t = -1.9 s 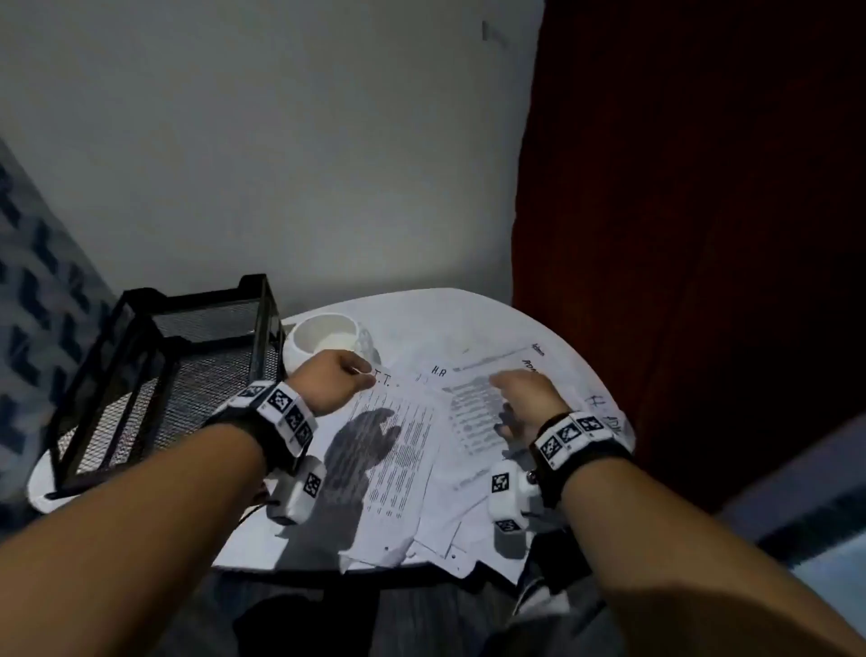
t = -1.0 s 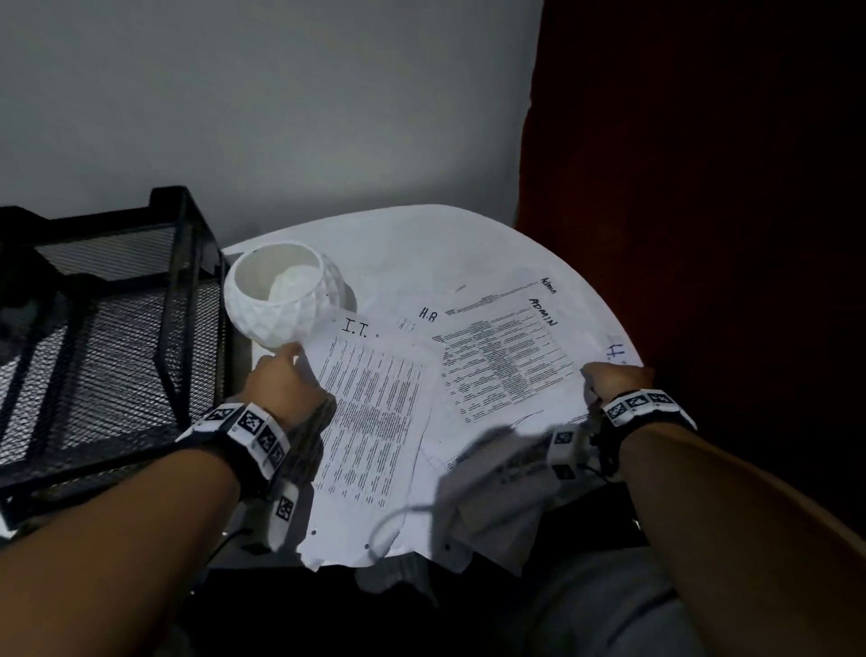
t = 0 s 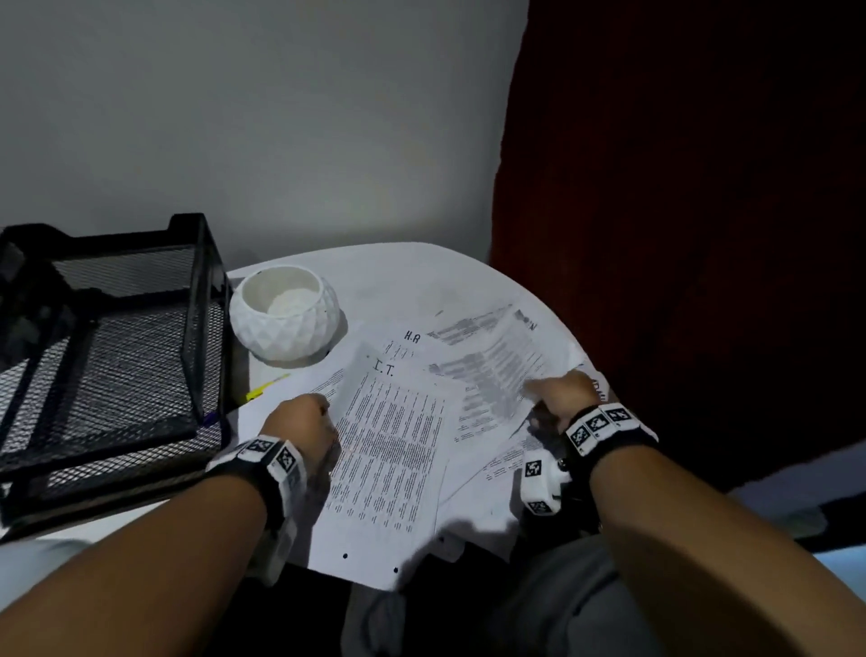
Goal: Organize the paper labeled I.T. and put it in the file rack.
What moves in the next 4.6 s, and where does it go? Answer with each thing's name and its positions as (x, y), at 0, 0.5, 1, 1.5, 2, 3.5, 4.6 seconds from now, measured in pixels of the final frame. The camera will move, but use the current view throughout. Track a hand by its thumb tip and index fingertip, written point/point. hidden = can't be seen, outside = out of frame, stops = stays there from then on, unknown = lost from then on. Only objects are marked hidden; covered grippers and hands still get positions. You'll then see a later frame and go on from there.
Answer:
paper labeled I.T. with punched holes: (386, 458) (362, 332) (350, 327) (343, 350) (338, 355) hidden hidden
paper labeled ADMIN with punched holes: (494, 379) (511, 335) hidden hidden hidden hidden hidden
paper labeled Task List: hidden (433, 441) (433, 441) (433, 441) (459, 411) (326, 356) (298, 346)
paper labeled H.R: (406, 350) (406, 350) (406, 350) (406, 350) (406, 350) (406, 350) (460, 297)
left hand: (326, 421)/(324, 425) (287, 306)/(298, 313) (258, 316)/(262, 317) (274, 357)/(284, 334) (270, 360)/(277, 335) (274, 335)/(273, 332) (249, 333)/(249, 313)
right hand: (529, 393)/(535, 402) (541, 323)/(534, 312) (453, 319)/(408, 312) (496, 352)/(494, 358) (525, 397)/(530, 402) (474, 380)/(474, 378) (498, 342)/(493, 328)

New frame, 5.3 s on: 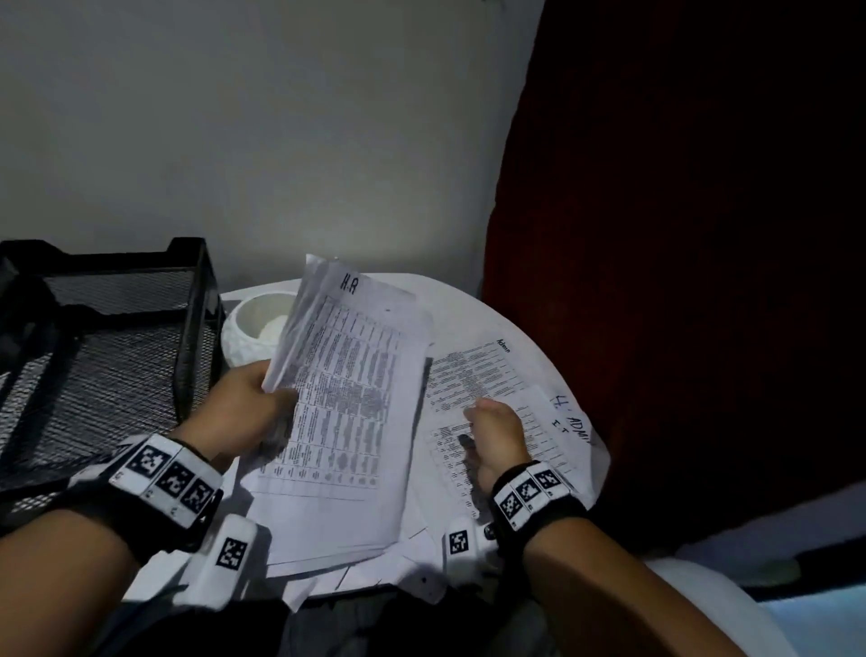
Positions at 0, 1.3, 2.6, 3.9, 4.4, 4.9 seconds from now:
paper labeled H.R: (345, 404) (327, 399) (377, 258) hidden hidden hidden
paper labeled I.T: (480, 454) (485, 451) (380, 404) (68, 227) (92, 346) (102, 345)
left hand: (292, 389)/(296, 388) (282, 386)/(281, 384) (322, 374)/(328, 355) outside outside outside/(26, 357)
right hand: (465, 416)/(469, 405) (527, 496)/(528, 480) (452, 366)/(450, 340) (454, 375)/(461, 364) (460, 383)/(445, 384) (444, 392)/(441, 387)

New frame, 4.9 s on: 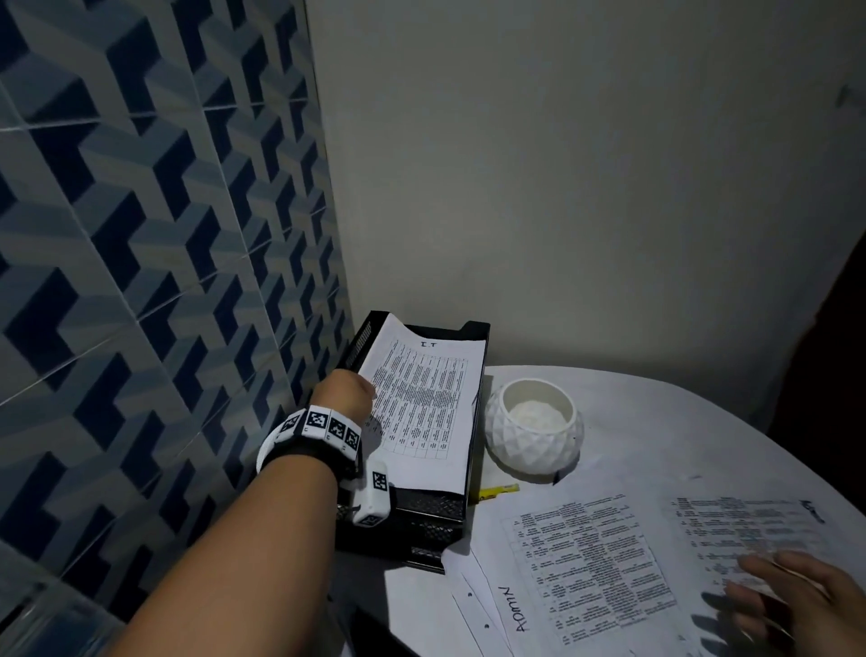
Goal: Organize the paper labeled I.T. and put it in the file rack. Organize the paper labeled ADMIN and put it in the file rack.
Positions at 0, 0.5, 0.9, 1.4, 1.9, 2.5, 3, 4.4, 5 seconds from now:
paper labeled I.T: (422, 402) (439, 409) stops
paper labeled ADMIN in thin letters: (589, 569) (589, 569) (589, 569) (589, 569) (589, 558) (578, 508) (589, 485) (605, 474) (678, 348)
paper labeled Admin: (747, 539) (747, 539) (747, 539) (747, 539) (747, 539) (750, 554) (773, 566) (695, 529) (630, 482)
left hand: (353, 393)/(376, 398) (429, 354)/(434, 343) (557, 479)/(556, 469) (547, 548)/(532, 523) (535, 512)/(530, 508) (532, 444)/(537, 446) (535, 427)/(538, 421) (646, 430)/(633, 451) (603, 444)/(600, 446)
right hand: (767, 568)/(766, 561) (790, 568)/(790, 560) (857, 653)/(843, 635) outside (809, 638)/(817, 644) (775, 586)/(764, 602) (849, 636)/(849, 626) (816, 515)/(817, 493) (779, 573)/(781, 572)

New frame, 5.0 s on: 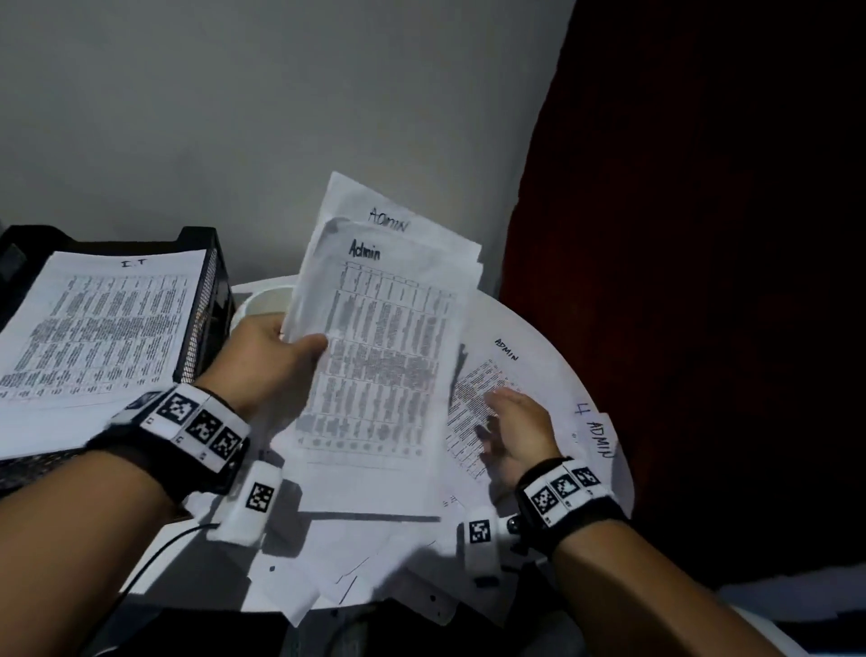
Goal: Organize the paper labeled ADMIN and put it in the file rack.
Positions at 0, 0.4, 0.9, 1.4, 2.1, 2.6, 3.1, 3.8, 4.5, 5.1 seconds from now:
paper labeled ADMIN in thin letters: (392, 224) (354, 221) (353, 228) (360, 230) (353, 198) (325, 226) (312, 206) (271, 192) hidden hidden
paper labeled Admin: (379, 363) (331, 352) (324, 358) (328, 358) (328, 292) hidden hidden hidden hidden hidden
paper labeled ADMIN in bold letters: (480, 406) (478, 416) (480, 418) (496, 419) (448, 319) (381, 360) (355, 343) (326, 324) (391, 240) (311, 178)
paper labeled HR with punched holes: hidden hidden hidden hidden hidden (506, 411) (487, 452) (517, 352) (396, 390) (314, 327)
left hand: (326, 333)/(326, 336) (283, 323)/(274, 326) (278, 329)/(268, 328) (283, 329)/(274, 330) (315, 318)/(312, 333) (326, 363)/(312, 371) (302, 350)/(289, 358) (267, 336)/(265, 336) (343, 326)/(348, 347) (259, 317)/(248, 313)
right hand: (482, 399)/(485, 398) (493, 445)/(528, 458) (499, 453)/(533, 447) (519, 446)/(547, 433) (467, 378)/(459, 361) (437, 405)/(444, 389) (535, 461)/(546, 468) (556, 348)/(546, 352) (462, 388)/(457, 368) (466, 422)/(492, 406)

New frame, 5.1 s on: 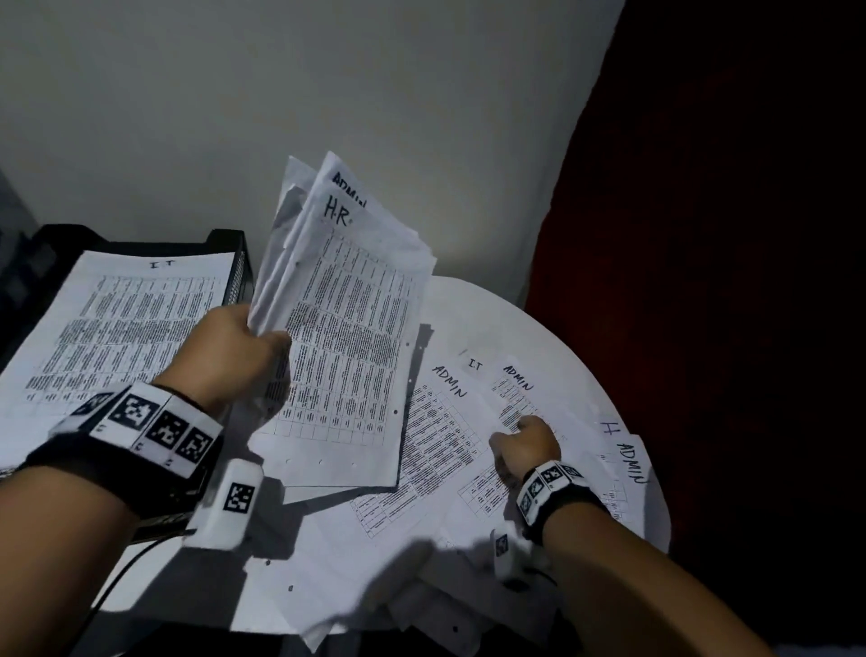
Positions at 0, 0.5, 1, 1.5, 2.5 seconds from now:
paper labeled ADMIN in bold letters: (346, 186) (353, 187) (420, 198) hidden hidden
paper labeled HR with punched holes: (345, 341) (342, 336) (384, 302) (408, 267) hidden
paper labeled ADMIN in large letters: (426, 450) (461, 426) (462, 423) (457, 389) (420, 389)
left hand: (288, 329)/(277, 323) (289, 324)/(282, 318) (328, 352)/(330, 358) (389, 352)/(401, 373) (352, 361)/(358, 327)
right hand: (492, 440)/(519, 424) (548, 384)/(539, 380) (582, 346)/(578, 324) (561, 340)/(572, 318) (490, 416)/(489, 393)

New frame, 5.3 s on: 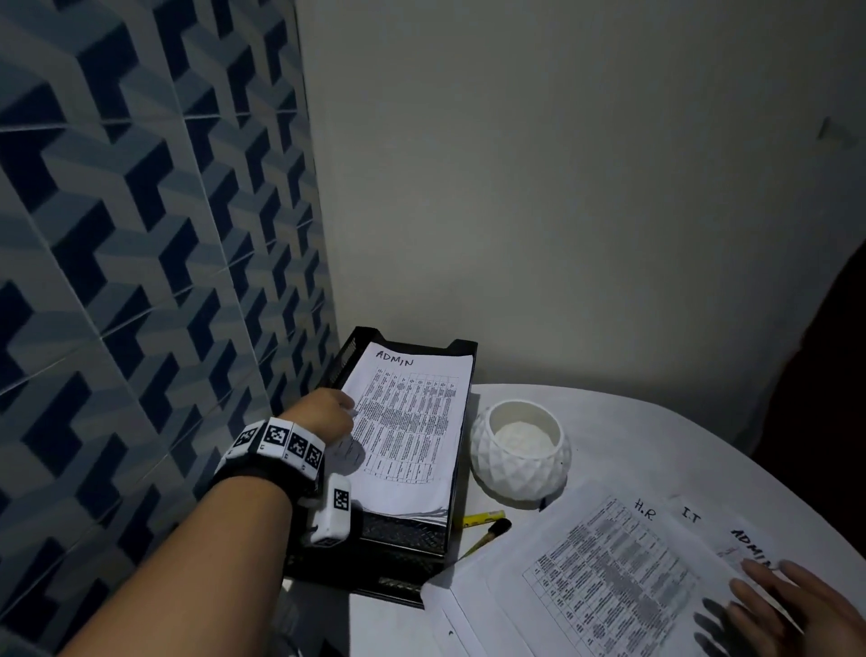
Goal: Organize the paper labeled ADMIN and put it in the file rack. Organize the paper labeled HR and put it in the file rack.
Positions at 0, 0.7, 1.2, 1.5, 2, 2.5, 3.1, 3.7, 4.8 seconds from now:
paper labeled H.R: (612, 580) (612, 580) (653, 603) (742, 618) (737, 557) (675, 555) (612, 516) (589, 485) hidden
paper labeled H.R: hidden hidden hidden (568, 586) (583, 462) (627, 414) hidden hidden hidden
paper labeled ADMIN in small letters: hidden outside outside outside outside outside outside outside (717, 533)
left hand: (351, 417)/(352, 402) (558, 504)/(562, 501) (535, 558)/(546, 517) (530, 557)/(533, 556) (527, 462)/(532, 467) (609, 523)/(595, 525) (554, 502)/(547, 501) (538, 478)/(529, 472) (545, 481)/(535, 483)
right hand: (759, 561)/(752, 501) outside outside outside (752, 656)/(732, 619) (690, 619)/(674, 581) outside (842, 606)/(842, 580) outside

